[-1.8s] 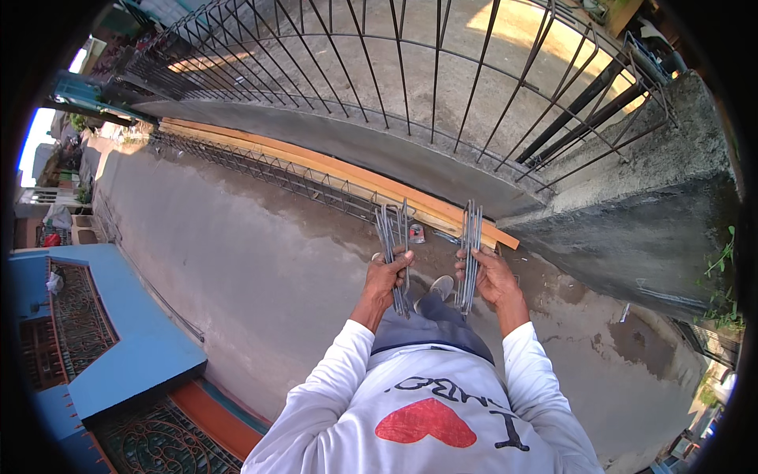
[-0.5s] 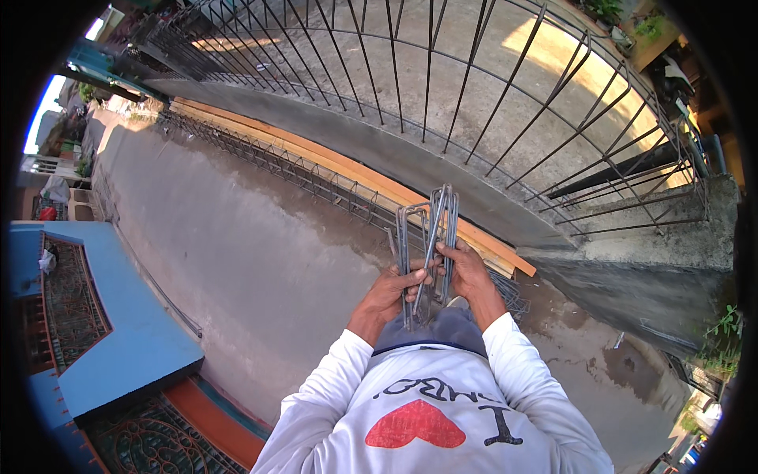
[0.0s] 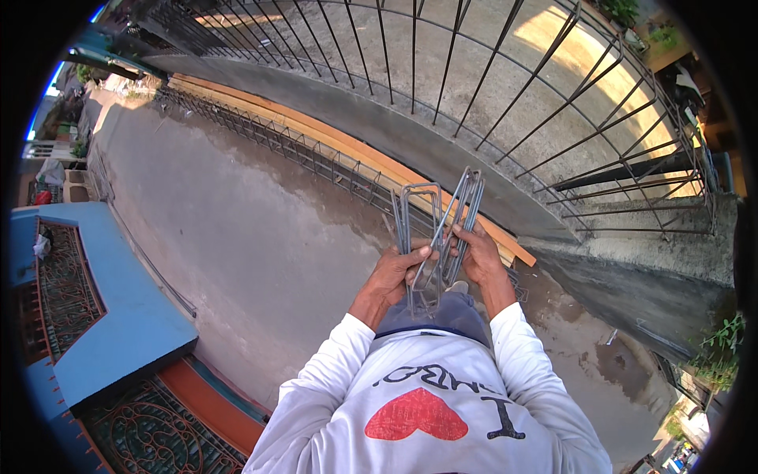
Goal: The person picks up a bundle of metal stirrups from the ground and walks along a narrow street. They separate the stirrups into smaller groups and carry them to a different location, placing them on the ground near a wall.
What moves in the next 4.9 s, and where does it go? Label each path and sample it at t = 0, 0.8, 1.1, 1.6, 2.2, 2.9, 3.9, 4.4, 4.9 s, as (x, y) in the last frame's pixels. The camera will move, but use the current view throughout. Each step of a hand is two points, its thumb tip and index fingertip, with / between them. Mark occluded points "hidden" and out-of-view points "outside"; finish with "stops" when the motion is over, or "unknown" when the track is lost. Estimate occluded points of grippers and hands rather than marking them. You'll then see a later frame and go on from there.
large bundle of metal stirrups: (461, 228) (488, 218) (475, 216) (454, 215) (431, 212) (401, 215) (425, 220) (446, 238) (430, 270)
small bundle of metal stirrups: (418, 246) (391, 243) (391, 242) (377, 240) (375, 236) (373, 231) (396, 243) (393, 255) (389, 269)
left hand: (427, 248)/(431, 246) (381, 222)/(397, 226) (375, 223)/(398, 236) (373, 222)/(388, 226) (375, 228)/(388, 231) (379, 226)/(392, 223) (389, 235)/(400, 228) (372, 236)/(390, 239) (375, 251)/(389, 253)
right hand: (455, 226)/(458, 223) (489, 222)/(485, 216) (475, 220)/(472, 216) (447, 225)/(446, 223) (420, 224)/(422, 222) (390, 232)/(395, 230) (428, 256)/(431, 248) (456, 275)/(457, 264) (454, 294)/(449, 282)

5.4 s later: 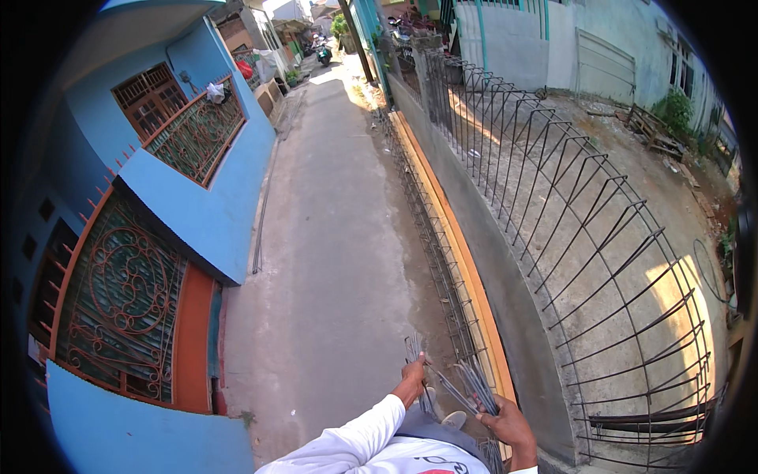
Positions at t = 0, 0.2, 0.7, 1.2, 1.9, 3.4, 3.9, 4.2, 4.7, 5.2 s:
large bundle of metal stirrups: (478, 391) (510, 389) (526, 374) (523, 387) (522, 396) (547, 391) (544, 388) (543, 389) stops
small bundle of metal stirrups: (418, 370) (423, 354) (484, 353) (486, 356) (493, 368) (506, 388) (501, 385) stops
left hand: (422, 353)/(427, 363) (412, 338)/(420, 349) (499, 352)/(496, 355) (501, 360)/(498, 358) (508, 369)/(507, 369) (511, 412)/(518, 396) (508, 405)/(512, 392) (507, 402)/(511, 390) (511, 395)/(507, 392) (512, 401)/(508, 397)
right hand: (478, 417)/(480, 408) (505, 416)/(510, 408) (512, 397)/(519, 393) (520, 401)/(516, 403) (535, 397)/(521, 398) (564, 385)/(560, 377) (559, 381)/(554, 373) (557, 381)/(553, 374) (556, 384)/(552, 378) (550, 384)/(545, 377)

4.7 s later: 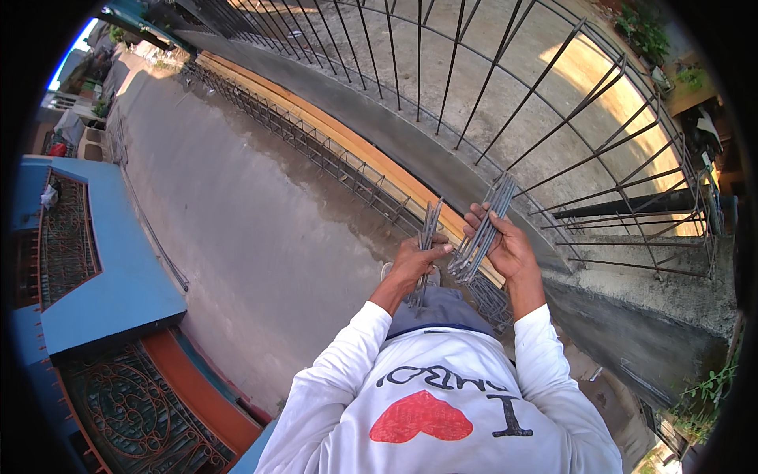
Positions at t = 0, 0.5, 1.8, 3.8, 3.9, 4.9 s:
large bundle of metal stirrups: (482, 229) (477, 231) (461, 242) (423, 227) (420, 228) (448, 231)
small bundle of metal stirrups: (426, 246) (431, 249) (396, 244) (390, 238) (391, 238) (422, 254)
left hand: (450, 249)/(445, 245) (455, 254)/(450, 251) (401, 227)/(406, 225) (368, 216)/(388, 211) (369, 217)/(389, 211) (417, 247)/(428, 245)
right hand: (495, 213)/(487, 207) (486, 217)/(477, 210) (460, 239)/(453, 237) (422, 253)/(422, 249) (419, 254)/(419, 251) (436, 233)/(441, 243)

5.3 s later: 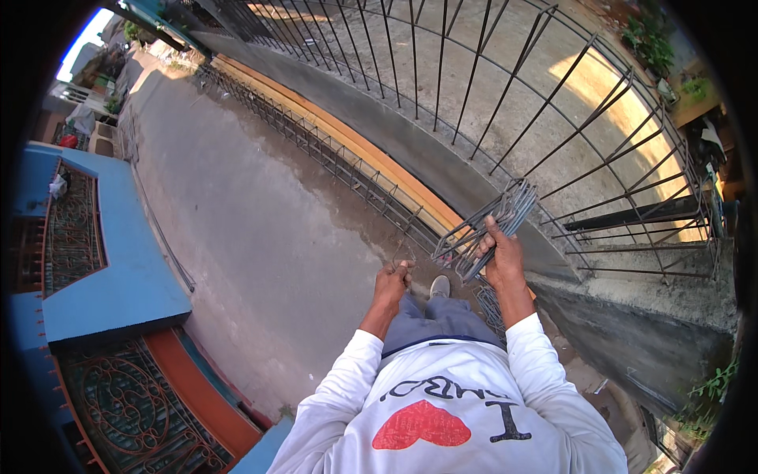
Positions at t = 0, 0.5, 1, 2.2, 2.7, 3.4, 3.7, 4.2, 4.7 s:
large bundle of metal stirrups: (493, 228) (487, 232) (481, 233) (438, 255) (443, 250) (457, 252) (451, 257) (478, 230) (479, 225)
small bundle of metal stirrups: (406, 273) (394, 246) (392, 228) (419, 254) (426, 257) (397, 262) (395, 257) (372, 266) (389, 255)
left hand: (407, 261)/(414, 266) (396, 250)/(394, 244) (401, 241)/(394, 218) (410, 214)/(410, 218) (436, 266)/(442, 266) (392, 241)/(396, 242) (382, 238)/(387, 240) (373, 249)/(374, 251) (393, 243)/(396, 251)
right hand: (490, 218)/(493, 228) (475, 235)/(483, 240) (468, 241)/(476, 244) (427, 262)/(435, 265) (432, 250)/(436, 254) (450, 266)/(453, 267) (445, 282)/(451, 281) (479, 253)/(491, 254) (486, 242)/(502, 245)

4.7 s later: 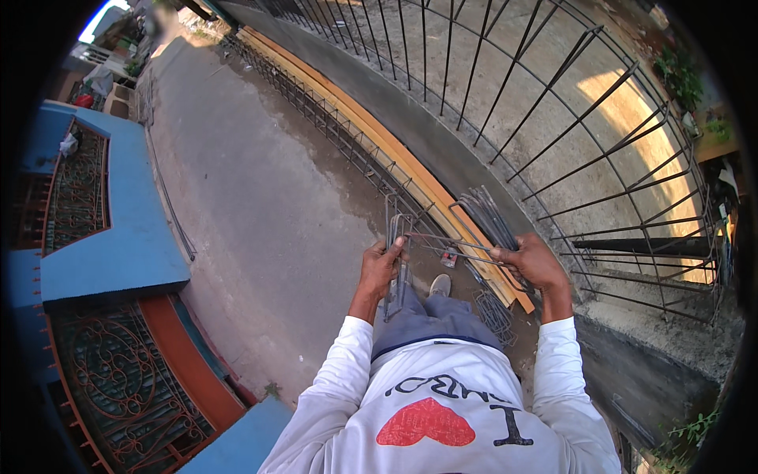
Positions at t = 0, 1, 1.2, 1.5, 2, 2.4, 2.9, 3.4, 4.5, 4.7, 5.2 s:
large bundle of metal stirrups: (490, 232) (486, 235) (475, 224) (464, 205) (464, 192) (498, 192) (535, 196) (552, 207) (486, 224) (478, 226) (495, 231)
small bundle of metal stirrups: (396, 251) (382, 247) (377, 232) (370, 207) (365, 181) (383, 182) (399, 192) (409, 187) (434, 204) (428, 206) (428, 227)
left hand: (400, 240)/(403, 247) (366, 219)/(372, 223) (360, 203)/(365, 207) (358, 182)/(358, 184) (369, 166)/(371, 166) (378, 161)/(380, 161) (398, 169)/(400, 169) (416, 175)/(418, 175) (427, 173)/(432, 176) (423, 180)/(428, 183) (430, 204)/(431, 209)
right hand: (495, 251)/(510, 255) (485, 252)/(496, 260) (477, 244)/(488, 253) (465, 226)/(478, 235) (463, 211)/(471, 222) (496, 211)/(502, 221) (528, 211)/(533, 221) (545, 214)/(545, 226) (475, 249)/(476, 252) (471, 252)/(472, 254) (486, 250)/(487, 257)

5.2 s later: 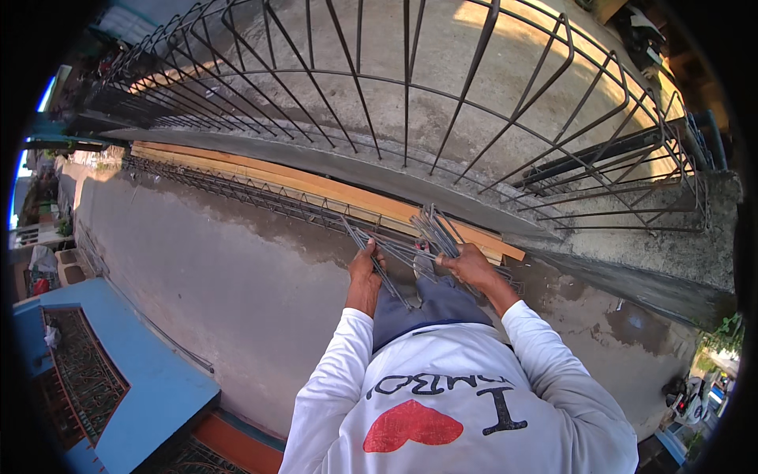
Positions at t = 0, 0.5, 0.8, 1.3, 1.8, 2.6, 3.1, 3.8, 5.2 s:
large bundle of metal stirrups: (441, 239) (531, 279) (538, 297) (498, 281) (463, 263) (438, 263) (429, 265) (463, 269) (480, 299)
small bundle of metal stirrups: (380, 261) (466, 275) (452, 260) (432, 256) (422, 248) (410, 239) (407, 240) (392, 244) (416, 246)
left hand: (370, 239)/(374, 242) (468, 252)/(471, 257) (455, 245)/(460, 247) (435, 243)/(435, 244) (425, 237)/(426, 238) (411, 221)/(413, 223) (420, 236)/(420, 238) (397, 238)/(404, 240) (411, 244)/(419, 238)
right hand: (441, 263)/(446, 266) (523, 298)/(525, 297) (530, 297)/(530, 297) (498, 283)/(490, 283) (464, 264)/(453, 260) (436, 262)/(427, 260) (426, 264)/(419, 260) (474, 260)/(463, 252) (495, 301)/(480, 291)

